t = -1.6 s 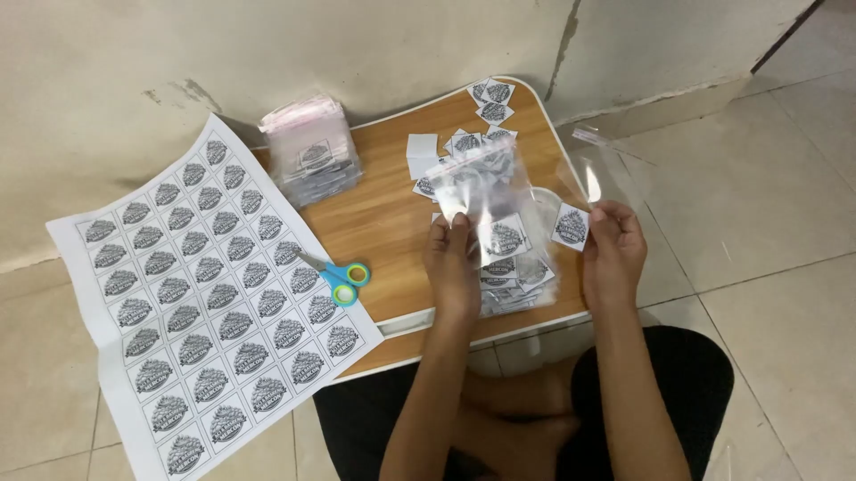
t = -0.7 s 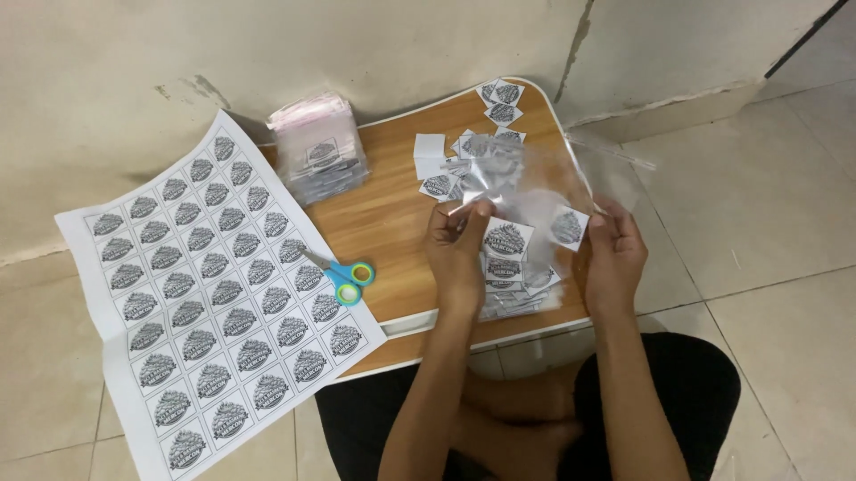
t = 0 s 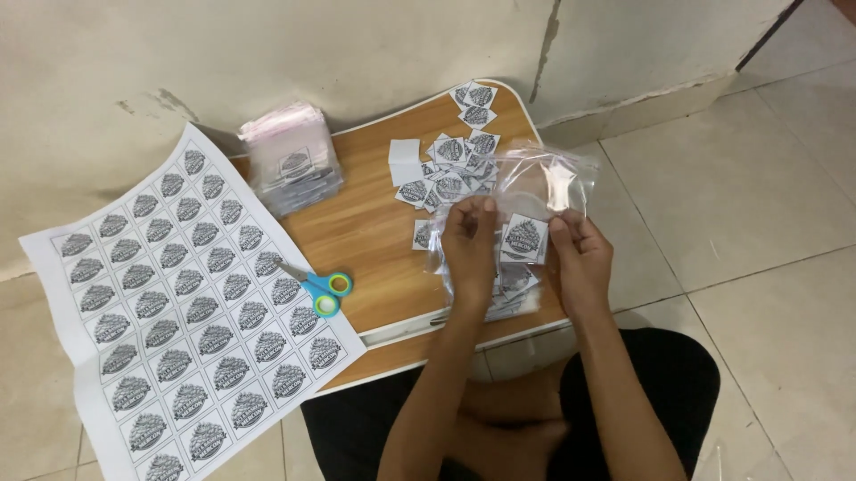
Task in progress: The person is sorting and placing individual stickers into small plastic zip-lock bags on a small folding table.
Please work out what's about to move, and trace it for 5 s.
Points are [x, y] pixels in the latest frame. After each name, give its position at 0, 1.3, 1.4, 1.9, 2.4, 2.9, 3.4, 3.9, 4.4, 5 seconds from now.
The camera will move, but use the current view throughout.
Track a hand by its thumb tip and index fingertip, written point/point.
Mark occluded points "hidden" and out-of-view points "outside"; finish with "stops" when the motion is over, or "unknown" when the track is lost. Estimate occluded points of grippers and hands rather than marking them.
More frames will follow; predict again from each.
clear plastic bag with sticker: [519, 214] [482, 237] [481, 242] [472, 254] [400, 242] [433, 267] [432, 269] [432, 270] [431, 270] [425, 275]
clear plastic bag with sticker: hidden hidden hidden hidden [489, 250] [500, 244] [505, 243] [512, 239] [528, 215] [441, 262]
left hand: [492, 201]/[487, 205] [468, 255]/[463, 242] [472, 263]/[462, 238] [472, 275]/[444, 224] [397, 246]/[404, 244] [425, 268]/[431, 264] [428, 270]/[432, 263] [426, 267]/[433, 265] [423, 271]/[432, 265] [399, 265]/[423, 280]
right hand: [552, 221]/[546, 215] [492, 257]/[493, 241] [493, 255]/[493, 245] [474, 270]/[494, 241] [514, 249]/[531, 244] [520, 249]/[539, 240] [535, 226]/[557, 230] [544, 223]/[548, 229] [572, 222]/[564, 216] [466, 257]/[469, 238]

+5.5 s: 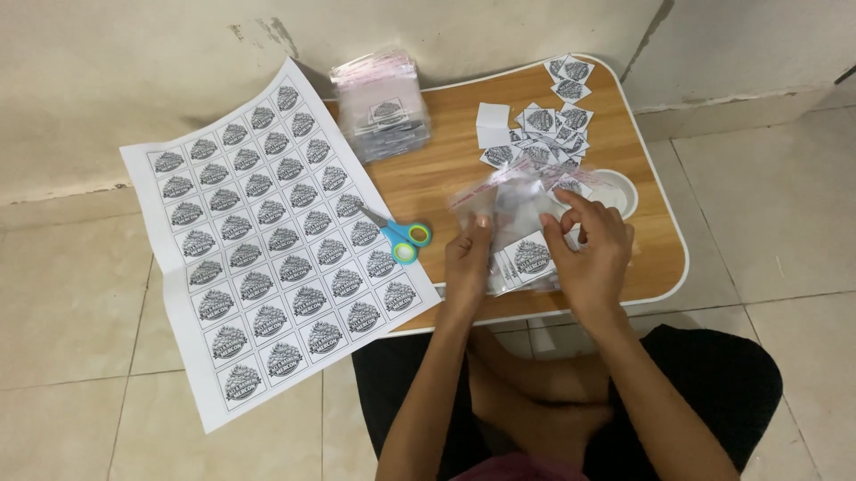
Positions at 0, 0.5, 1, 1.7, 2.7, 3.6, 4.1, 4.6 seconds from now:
clear plastic bag with sticker: [506, 235] [507, 230] [514, 227] [509, 228] [497, 231] [485, 223] stops
clear plastic bag with sticker: [587, 220] [587, 220] [587, 220] [588, 217] [514, 223] hidden hidden hidden
left hand: [489, 214]/[502, 238] [501, 231]/[502, 222] [503, 224]/[511, 235] [498, 228]/[505, 232] [480, 228]/[488, 230] [486, 235]/[478, 213] [487, 238]/[485, 217] [457, 256]/[458, 253]
right hand: [545, 214]/[555, 194] [567, 213]/[560, 189] [616, 205]/[636, 219] [615, 207]/[626, 219] [541, 215]/[549, 216] [504, 231]/[503, 208] [503, 236]/[505, 212] [520, 227]/[517, 215]

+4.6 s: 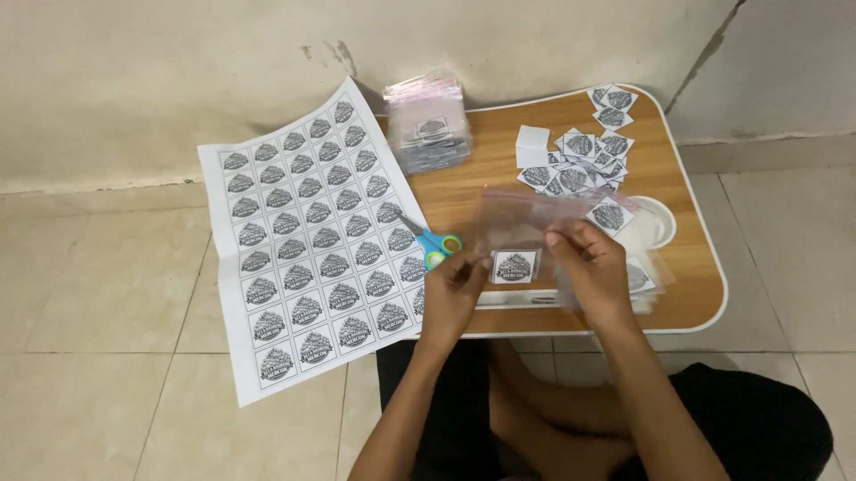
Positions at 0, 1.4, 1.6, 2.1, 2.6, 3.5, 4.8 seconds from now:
clear plastic bag with sticker: [515, 239] [436, 119] stops
clear plastic bag with sticker: hidden [594, 229] [594, 229] [594, 229] [593, 218] [602, 195] [591, 202]
clear plastic bag with sticker: hidden [603, 247] [603, 247] [603, 247] [603, 247] [597, 228] [629, 208]
square printed sticker: [609, 215] [609, 215] [609, 215] [609, 215] [609, 215] [609, 193] [601, 202]
left hand: [489, 264]/[491, 262] [435, 133]/[422, 127] [502, 207]/[491, 210] [556, 206]/[535, 218] [574, 231]/[555, 230] [560, 210]/[551, 213] [566, 208]/[564, 205]
right hand: [552, 242]/[550, 230] [676, 230]/[672, 221] [665, 227]/[665, 240] [662, 222]/[668, 251] [644, 231]/[660, 244] [624, 238]/[632, 239] [651, 236]/[647, 231]

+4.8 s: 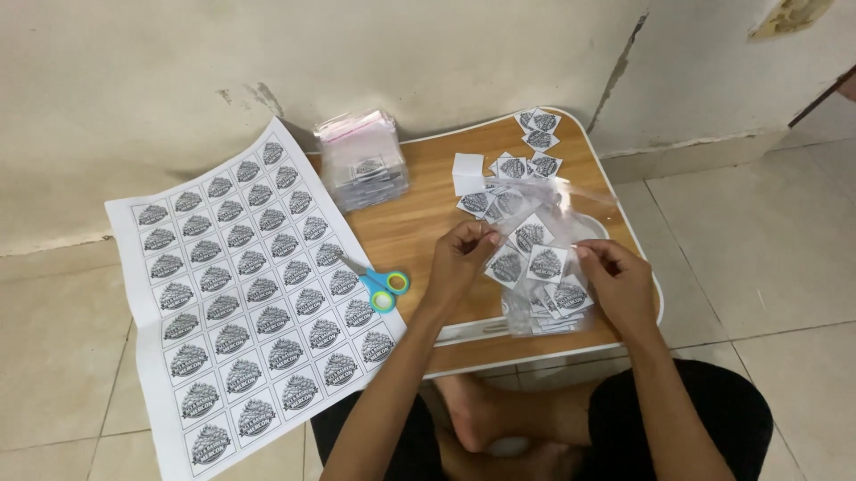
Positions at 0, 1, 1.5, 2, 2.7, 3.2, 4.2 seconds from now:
clear plastic bag with sticker: [522, 231] [496, 228] [501, 230] [490, 212] [486, 213] [478, 222] [478, 214]
clear plastic bag with sticker: [559, 232] [550, 236] [560, 229] [591, 217] [511, 217] [505, 227] [521, 219]
square printed sticker: [530, 235] [510, 267] stops
left hand: [500, 236]/[498, 234] [486, 233]/[473, 226] [490, 230]/[480, 232] [476, 227]/[472, 221] [474, 221]/[471, 218] [465, 220]/[461, 222] [461, 212]/[455, 216]
right hand: [582, 256]/[578, 251] [581, 242]/[578, 224] [593, 241]/[592, 222] [617, 239]/[621, 220] [562, 223]/[557, 210] [528, 234]/[528, 230] [530, 226]/[530, 218]

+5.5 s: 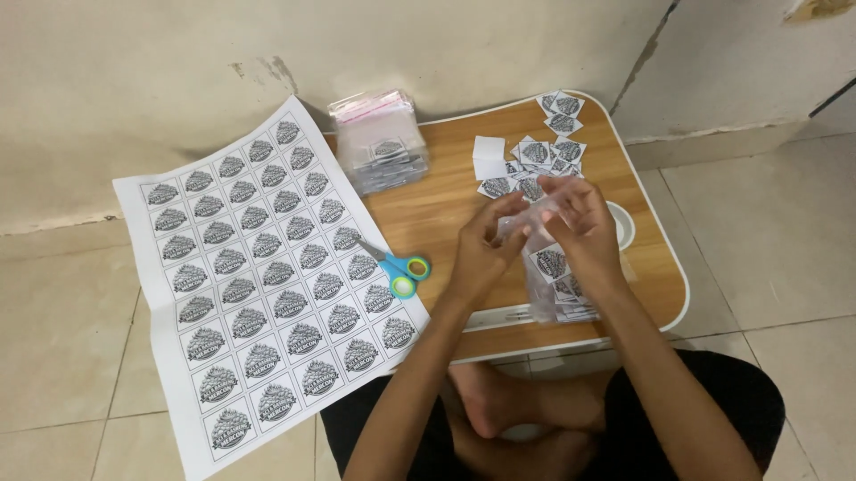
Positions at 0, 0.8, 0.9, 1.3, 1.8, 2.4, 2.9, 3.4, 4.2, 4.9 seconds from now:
clear plastic bag with sticker: [532, 216] [486, 197] [488, 199] [495, 204] [492, 206] [492, 204] [498, 206] stops
square printed sticker: [551, 262] [551, 262] [549, 258] [579, 241] [612, 214] [581, 205] [541, 159] stops
clear plastic bag with sticker: hidden hidden hidden hidden [573, 254] [573, 254] [573, 254] [573, 254] [596, 230] [546, 204]
left hand: [530, 232]/[521, 193] [488, 204]/[483, 203] [489, 205]/[485, 207] [488, 210]/[495, 211] [486, 211]/[491, 211] [492, 208]/[491, 216] [496, 206]/[495, 211] [496, 208]/[494, 214] [493, 210]/[491, 216] [491, 206]/[494, 209]
right hand: [539, 213]/[555, 184] [566, 259]/[594, 241] [569, 256]/[595, 241] [592, 245]/[624, 244] [631, 225]/[639, 223] [596, 214]/[603, 213] [614, 242]/[622, 237] [607, 253]/[617, 256] [632, 233]/[629, 233] [563, 206]/[564, 187]

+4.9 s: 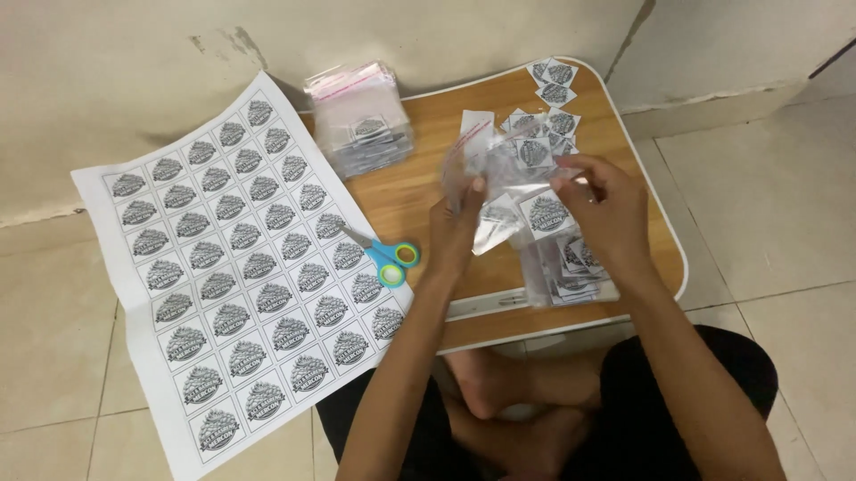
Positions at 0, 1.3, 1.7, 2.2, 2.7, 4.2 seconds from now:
clear plastic bag with sticker: [490, 190] [503, 187] [518, 194] [539, 187] [532, 183] [353, 117]
clear plastic bag with sticker: [538, 184] [513, 184] hidden hidden hidden hidden
left hand: [481, 188]/[484, 191] [495, 199]/[500, 194] [516, 203]/[503, 186] [502, 206]/[502, 201] [497, 211]/[496, 210] [323, 137]/[327, 142]
right hand: [556, 186]/[557, 166] [513, 206]/[512, 191] [533, 208]/[529, 200] [556, 196]/[554, 189] [604, 195]/[603, 178] [643, 225]/[648, 206]

